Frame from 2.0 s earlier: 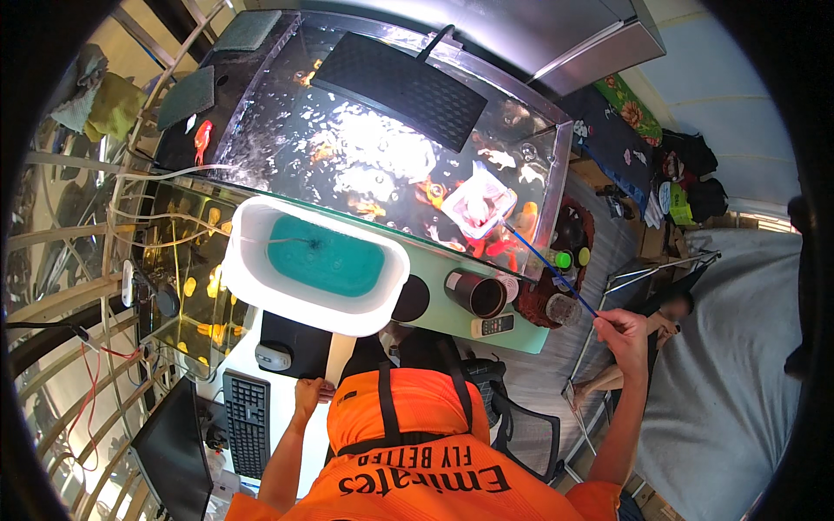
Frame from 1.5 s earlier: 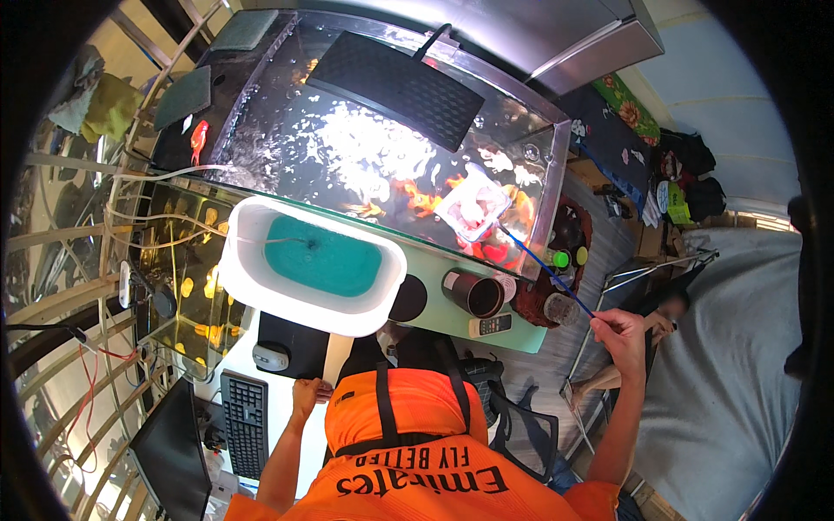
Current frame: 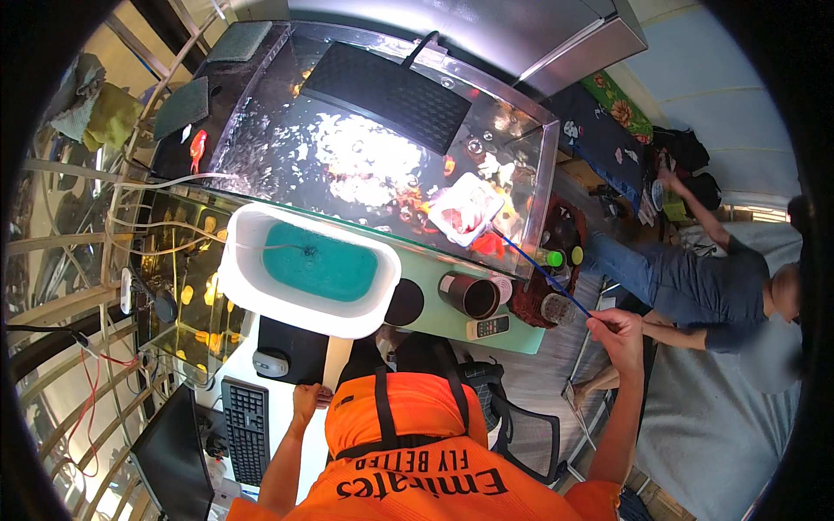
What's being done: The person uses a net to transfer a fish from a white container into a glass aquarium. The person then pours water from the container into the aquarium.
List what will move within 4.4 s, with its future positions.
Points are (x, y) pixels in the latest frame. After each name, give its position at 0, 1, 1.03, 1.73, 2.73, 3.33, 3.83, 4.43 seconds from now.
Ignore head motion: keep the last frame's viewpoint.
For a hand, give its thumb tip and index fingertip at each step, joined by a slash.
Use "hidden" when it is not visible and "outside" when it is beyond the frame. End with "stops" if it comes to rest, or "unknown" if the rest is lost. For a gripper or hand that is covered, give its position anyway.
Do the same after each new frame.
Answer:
white fish net with blue handle: (470, 214) (469, 214) (469, 209) (462, 202) (462, 196) (465, 189) (474, 184) (461, 199)
white goldfish with red cap: (460, 216) (458, 218) (458, 213) (454, 208) (455, 201) (462, 195) (466, 192) (456, 207)
right hand: (589, 322)/(587, 316) (585, 324)/(584, 318) (585, 323)/(584, 317) (576, 315)/(575, 307) (575, 310)/(572, 303) (574, 310)/(573, 303) (577, 312)/(576, 307) (576, 341)/(576, 333)

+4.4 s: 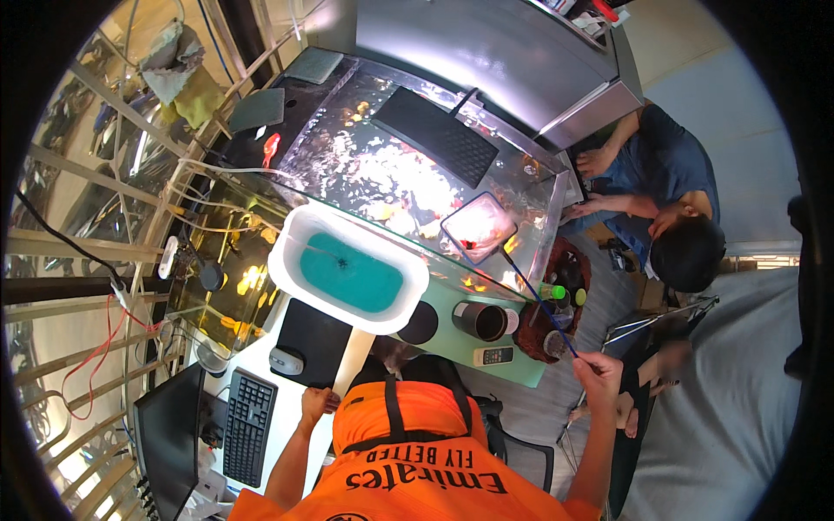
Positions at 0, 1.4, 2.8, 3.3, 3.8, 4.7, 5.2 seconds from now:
white fish net with blue handle: (482, 232) (390, 289) (413, 273) (407, 277) (389, 282) (449, 247) (503, 225)
white goldfish with red cap: (477, 238) (380, 289) (402, 276) (396, 283) (379, 286) (438, 250) (497, 228)
right hand: (573, 363)/(573, 356) (506, 370)/(504, 363) (525, 366)/(522, 361) (521, 369)/(519, 364) (510, 370)/(507, 364) (543, 375)/(541, 368) (567, 363)/(567, 356)

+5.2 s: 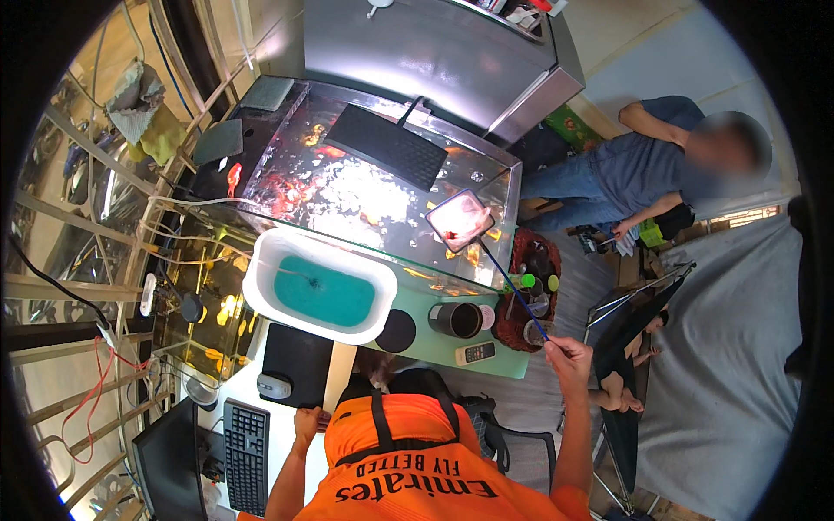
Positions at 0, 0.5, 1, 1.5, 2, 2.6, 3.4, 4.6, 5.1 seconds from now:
white fish net with blue handle: (464, 224) (438, 225) (441, 231) (450, 236) (460, 240) (462, 243) (467, 247) (480, 256) (482, 251)
white goldfish with red cap: (459, 228) (433, 231) (437, 235) (448, 238) (458, 241) (462, 244) (468, 245) stops
right hand: (547, 346)/(546, 340) (534, 336)/(533, 329) (538, 326)/(536, 320) (555, 322)/(553, 315) (565, 323)/(564, 316) (569, 322)/(568, 316) (576, 319)/(576, 314) (584, 294)/(588, 292) (591, 282)/(596, 284)

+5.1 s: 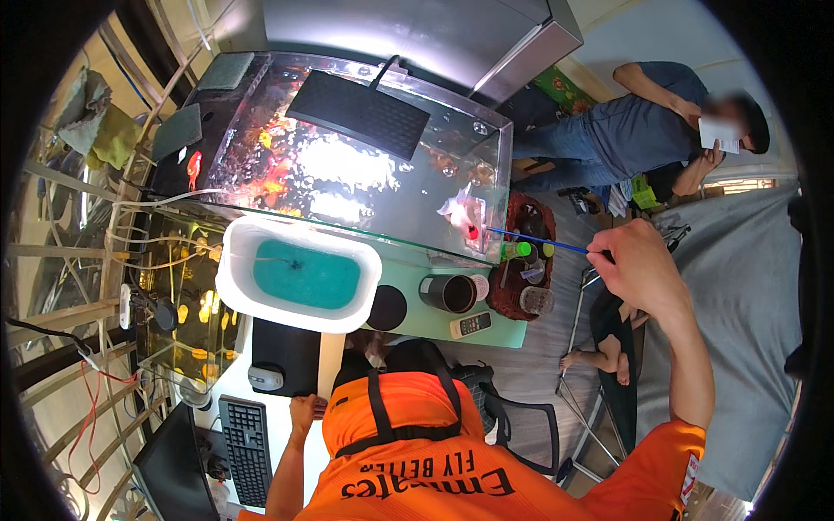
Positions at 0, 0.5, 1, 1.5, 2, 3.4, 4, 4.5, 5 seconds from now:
white fish net with blue handle: (474, 223) (476, 220) (471, 220) (462, 219) (456, 219) (458, 204) (473, 199) (476, 193) (497, 200)
white goldfish with red cap: (464, 218) (463, 208) (462, 205) (456, 208) (447, 209) hidden hidden hidden hidden
left hand: (314, 396)/(323, 403) (314, 397)/(323, 403) (314, 396)/(322, 403) (314, 397)/(323, 403) (313, 396)/(323, 403) (313, 396)/(322, 403) (325, 397)/(335, 403) (326, 369)/(335, 365) (300, 290)/(314, 301)
right hand: (597, 257)/(602, 260) (600, 259)/(602, 255) (600, 267)/(600, 267) (591, 268)/(591, 269) (580, 270)/(580, 272) (568, 253)/(570, 252) (568, 244)/(570, 241) (580, 256)/(580, 247) (580, 278)/(579, 270)

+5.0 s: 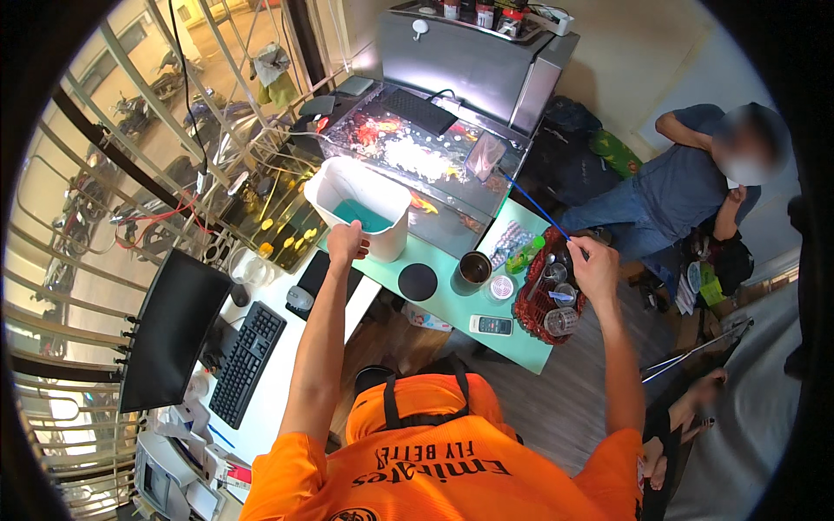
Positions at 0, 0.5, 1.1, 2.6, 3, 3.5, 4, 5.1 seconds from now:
white fish net with blue handle: (486, 156) (504, 149) (500, 148) (334, 195) (333, 150) (343, 98) (345, 98) hidden
white plastic bucket: (360, 210) (356, 213) (347, 219) stops
left hand: (356, 222)/(363, 239) (342, 233)/(348, 250) (333, 243)/(340, 258) (335, 244)/(345, 259) (322, 299)/(329, 299) (351, 385)/(357, 385) (344, 387)/(349, 389) (374, 394)/(363, 378)
right hand: (572, 242)/(574, 240) (584, 248)/(583, 248) (578, 243)/(577, 244) (426, 253)/(428, 254) (429, 226)/(429, 228) (351, 161)/(352, 163) (329, 197)/(346, 161) (473, 440)/(480, 424)

